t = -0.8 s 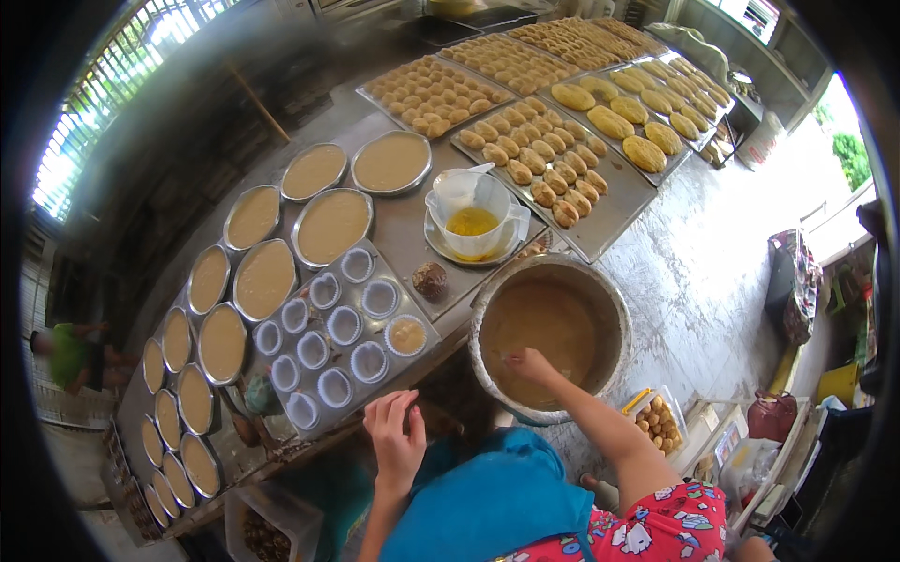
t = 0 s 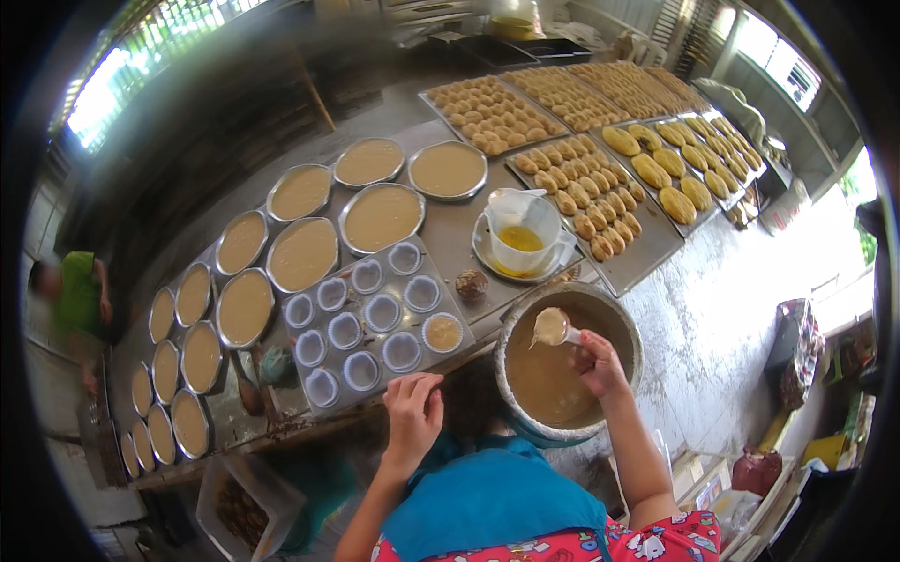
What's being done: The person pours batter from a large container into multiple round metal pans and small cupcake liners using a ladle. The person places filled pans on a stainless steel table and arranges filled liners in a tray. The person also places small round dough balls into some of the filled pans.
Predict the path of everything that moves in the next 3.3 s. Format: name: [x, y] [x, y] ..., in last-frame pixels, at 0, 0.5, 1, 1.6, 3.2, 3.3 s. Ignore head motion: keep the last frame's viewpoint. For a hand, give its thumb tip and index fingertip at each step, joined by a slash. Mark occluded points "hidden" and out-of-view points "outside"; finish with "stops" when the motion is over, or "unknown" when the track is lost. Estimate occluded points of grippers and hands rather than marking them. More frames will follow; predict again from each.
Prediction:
small white plastic ladle scoop: [554, 327] [412, 294] [403, 286] [417, 282] [572, 329] [581, 327]
left hand: [435, 394]/[440, 380] [394, 396]/[395, 381] [374, 390]/[374, 376] [370, 378]/[370, 363] [598, 529]/[602, 500] [600, 528]/[605, 500]
right hand: [583, 335]/[584, 342] [436, 295]/[436, 298] [423, 311]/[419, 302] [431, 317]/[424, 305] [596, 347]/[593, 352] [606, 343]/[603, 348]

